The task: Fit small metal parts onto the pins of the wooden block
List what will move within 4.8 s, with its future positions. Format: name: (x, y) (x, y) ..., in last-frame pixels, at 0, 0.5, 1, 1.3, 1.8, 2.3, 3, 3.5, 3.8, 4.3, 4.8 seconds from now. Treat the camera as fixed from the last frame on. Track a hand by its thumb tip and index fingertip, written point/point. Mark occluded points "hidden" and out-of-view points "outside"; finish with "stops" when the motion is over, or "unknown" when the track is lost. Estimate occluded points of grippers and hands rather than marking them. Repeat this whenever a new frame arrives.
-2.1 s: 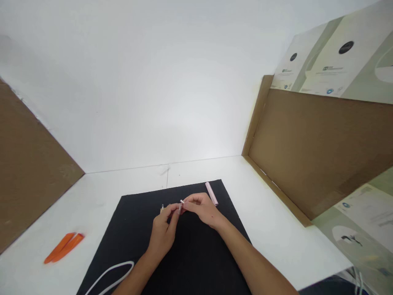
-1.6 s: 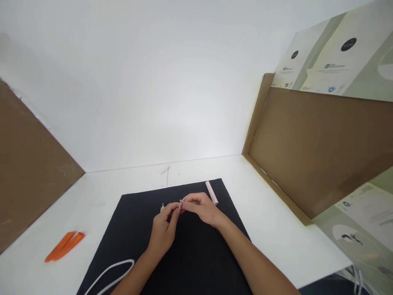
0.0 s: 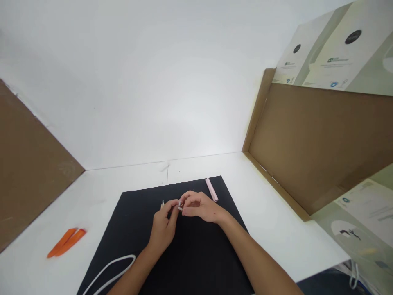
small thin white stick: (181, 208) (180, 208) (194, 184) (191, 187) (192, 188) stops
right hand: (183, 213)/(184, 213) (182, 212)/(183, 213) (196, 187)/(194, 190) (194, 190)/(193, 195) stops

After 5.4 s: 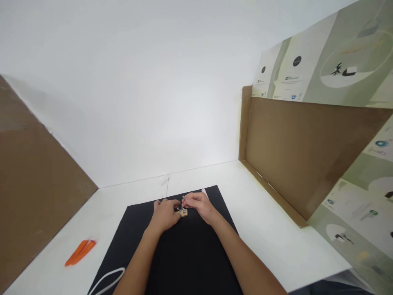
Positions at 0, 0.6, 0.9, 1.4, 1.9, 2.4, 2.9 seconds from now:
left hand: (180, 212)/(182, 207) (179, 210)/(180, 213) (183, 211)/(178, 213) (179, 208)/(179, 211) (180, 206)/(178, 209) (180, 207)/(182, 201) (190, 234)/(189, 224)

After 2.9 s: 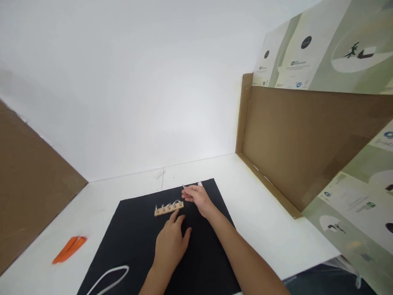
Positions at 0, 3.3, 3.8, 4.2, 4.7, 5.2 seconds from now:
small thin white stick: (184, 187) hidden hidden (197, 189) (194, 200) (195, 196)
small metal pin: hidden (187, 201) (189, 201) (191, 203) (194, 206) (192, 212)
left hand: (186, 228)/(184, 217) (188, 208)/(192, 203) (188, 208)/(194, 202) (190, 209)/(198, 206) (192, 211)/(199, 212) (190, 213)/(187, 215)

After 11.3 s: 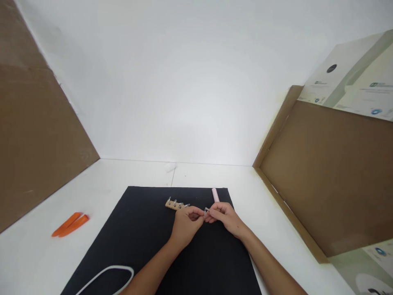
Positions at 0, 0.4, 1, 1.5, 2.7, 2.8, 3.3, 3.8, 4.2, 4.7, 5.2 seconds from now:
small thin white stick: (208, 209) (207, 218) (208, 210) (206, 210) (208, 215) (208, 217) (208, 209) stops
right hand: (210, 210)/(208, 216) (210, 219)/(211, 223) (209, 211)/(209, 216) (209, 212)/(206, 217) (209, 216)/(210, 220) (210, 218)/(211, 222) (209, 210)/(209, 216) (209, 213)/(207, 217) (209, 211)/(209, 216) stops

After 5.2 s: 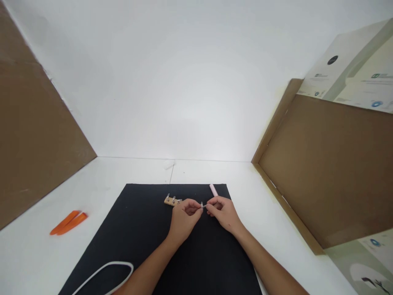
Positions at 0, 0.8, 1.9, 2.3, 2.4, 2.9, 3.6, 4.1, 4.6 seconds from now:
pink stick lighter: (214, 191) (214, 191) (214, 191) (214, 191) (214, 191) (214, 191) (215, 178) (216, 182) (215, 183)
small thin white stick: (205, 206) (206, 221) stops
small metal pin: (201, 205) (202, 203) (192, 201) stops
left hand: (203, 209)/(199, 207) (201, 206)/(194, 191) (172, 204)/(174, 187) (166, 199)/(165, 185) (165, 198)/(164, 184) (160, 197)/(162, 189) (169, 199)/(171, 197) (169, 196)/(169, 196) (169, 196)/(170, 196)
right hand: (207, 204)/(207, 205) (201, 208)/(201, 203) (192, 204)/(197, 190) (192, 204)/(189, 198) (192, 205)/(189, 201) (200, 208)/(201, 189) (218, 182)/(211, 182) (217, 186)/(217, 182) (214, 186)/(215, 182)

